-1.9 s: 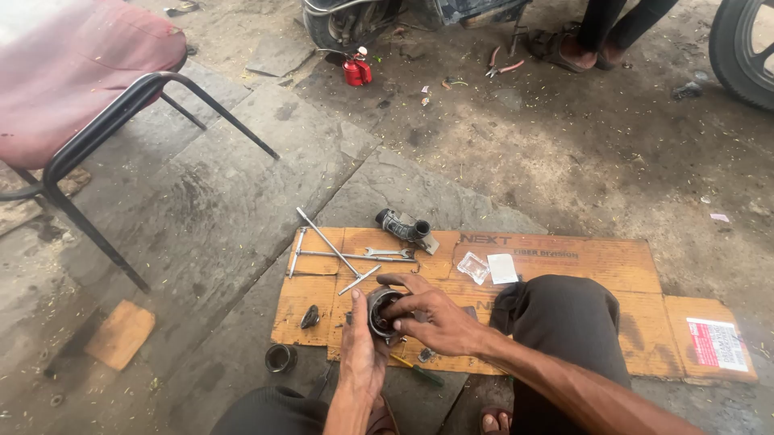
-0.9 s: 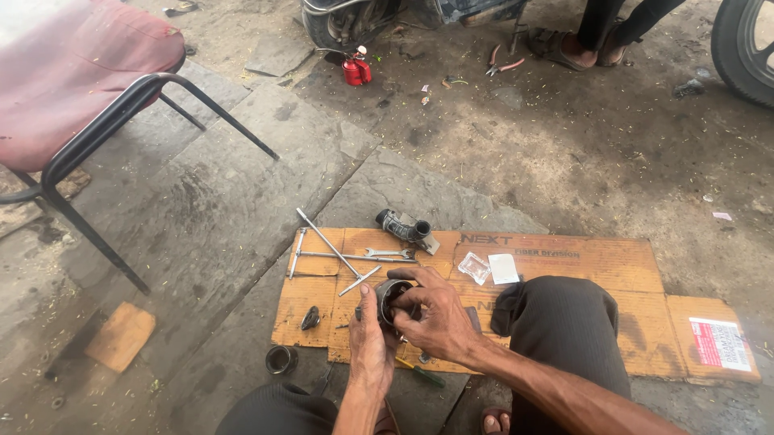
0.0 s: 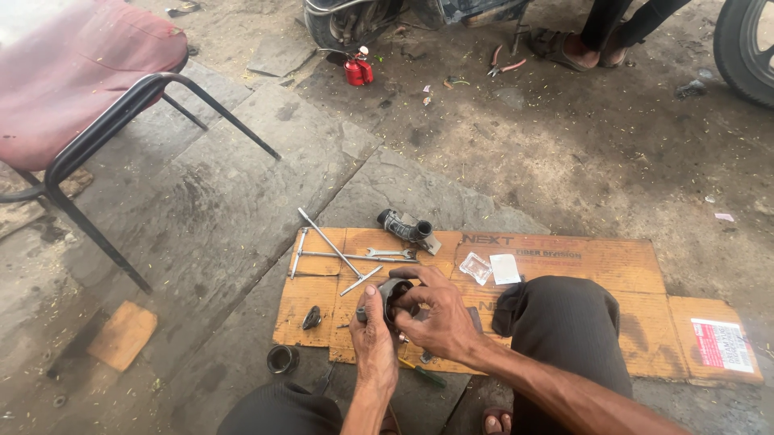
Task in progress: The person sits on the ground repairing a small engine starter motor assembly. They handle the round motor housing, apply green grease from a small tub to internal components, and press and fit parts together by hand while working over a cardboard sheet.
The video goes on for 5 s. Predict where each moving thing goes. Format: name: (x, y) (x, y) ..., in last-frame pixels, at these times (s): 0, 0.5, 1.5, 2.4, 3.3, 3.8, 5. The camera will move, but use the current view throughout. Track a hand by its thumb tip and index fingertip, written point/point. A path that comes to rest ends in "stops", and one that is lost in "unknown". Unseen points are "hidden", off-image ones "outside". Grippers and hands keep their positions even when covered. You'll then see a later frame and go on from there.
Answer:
round metal motor housing: (394, 301) (393, 296) (382, 296) (383, 298) (274, 270) (390, 342) hidden
left hand: (367, 290)/(392, 285) (359, 293)/(388, 280) (340, 293)/(379, 282) (342, 293)/(382, 285) (219, 264)/(269, 250) (375, 308)/(365, 328) (385, 353)/(383, 364)
right hand: (401, 315)/(403, 314) (402, 306)/(402, 303) (394, 324)/(389, 312) (407, 325)/(390, 301) (437, 266)/(437, 262) (492, 321)/(517, 291) (486, 288)/(496, 283)

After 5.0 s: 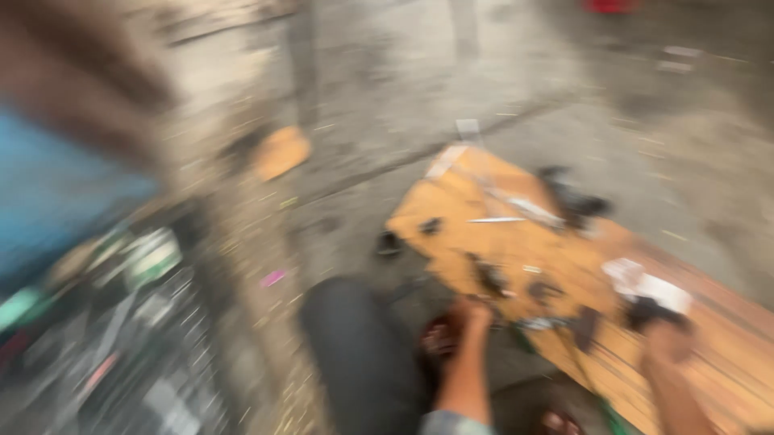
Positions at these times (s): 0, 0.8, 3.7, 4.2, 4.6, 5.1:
black rag: (654, 315) (583, 268) hidden (517, 332) (517, 332) hidden
green and white grease sachet: (151, 255) (151, 255) (153, 197) (375, 156) (479, 268) (527, 326)
left hand: (480, 295)/(471, 302) (582, 262)/(588, 259) (145, 215)/(142, 216) (319, 186)/(326, 175) (474, 249)/(464, 208) (532, 286)/(524, 293)
right hand: (625, 299)/(640, 300) (584, 237)/(580, 232) unknown

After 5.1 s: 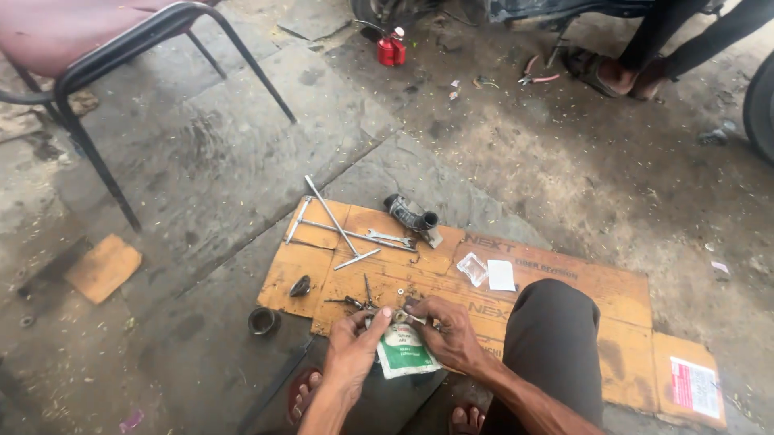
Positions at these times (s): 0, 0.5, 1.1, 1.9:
green and white grease sachet: (405, 346) (409, 346) (407, 355) (299, 348)
left hand: (388, 311)/(389, 319) (385, 313)/(393, 317) (386, 317)/(394, 324) (285, 313)/(265, 322)
right hand: (413, 321)/(412, 312) (413, 322)/(402, 308) (410, 318)/(399, 317) (423, 323)/(431, 309)

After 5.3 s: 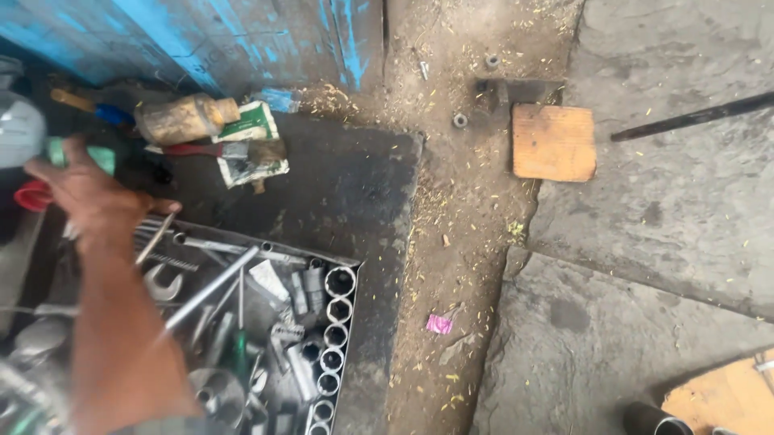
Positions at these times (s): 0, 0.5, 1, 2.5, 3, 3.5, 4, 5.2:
small green grease tub: (87, 161) hidden hidden outside outside outside outside outside
round mint green tub lid: (70, 152) hidden hidden outside outside stops
left hand: (184, 186)/(97, 157) (388, 298)/(363, 273) unknown

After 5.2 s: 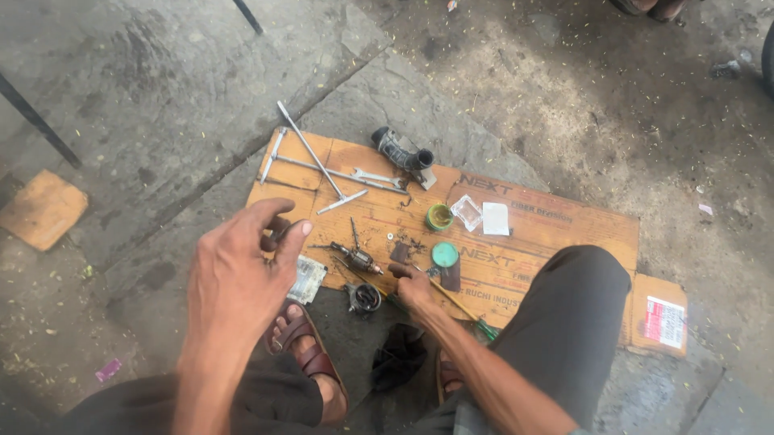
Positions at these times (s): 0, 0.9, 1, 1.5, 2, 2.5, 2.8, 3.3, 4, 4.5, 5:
round mint green tub lid: (445, 254) (445, 254) (445, 254) (445, 254) (445, 254) (445, 254) (445, 254) (458, 238) (446, 240) (440, 209) (428, 204)
left hand: (302, 226)/(285, 204) (308, 234)/(289, 212) (308, 234)/(289, 212) (310, 234)/(289, 214) (304, 239)/(285, 217) (308, 237)/(289, 215) (311, 234)/(290, 213) (310, 235)/(290, 214) (305, 237)/(286, 215) (308, 236)/(288, 215) (313, 239)/(292, 217)
right hand: (400, 286)/(388, 267) (397, 300)/(387, 266) (398, 300)/(386, 266) (402, 297)/(388, 273) (412, 270)/(420, 245) (421, 257)/(448, 217) (426, 256)/(448, 220) (431, 253)/(446, 225) (438, 251)/(450, 238) (433, 221)/(453, 196) (431, 222)/(428, 201)

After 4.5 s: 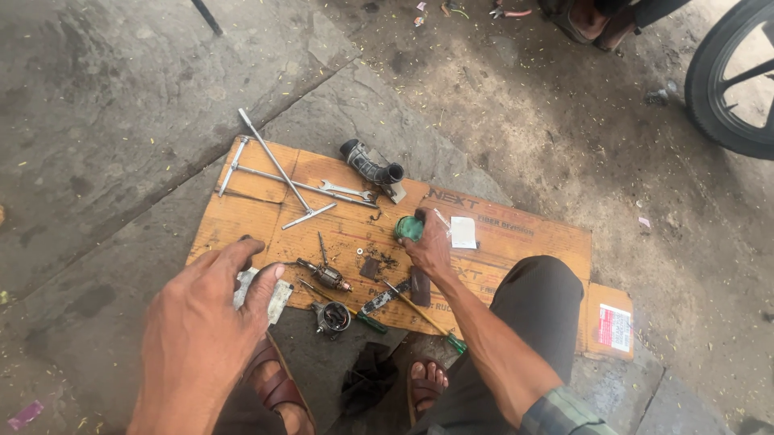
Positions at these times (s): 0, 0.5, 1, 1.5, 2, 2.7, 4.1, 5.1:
black rag: (368, 376) (368, 376) (368, 376) (364, 392) (331, 346) (326, 276) (344, 340) (329, 405)
left hand: (275, 268)/(252, 244) (280, 269)/(256, 246) (283, 266)/(260, 243) (281, 280)/(259, 251) (302, 303)/(271, 288) (304, 237)/(285, 235) (190, 186)/(300, 185) (221, 207)/(272, 207)
right hand: (402, 237)/(421, 211) (400, 237)/(396, 216) (407, 229)/(402, 216) (368, 397)/(359, 366) (341, 342)/(356, 317) (319, 237)/(329, 225) (343, 341)/(347, 327) (377, 306)/(355, 282)

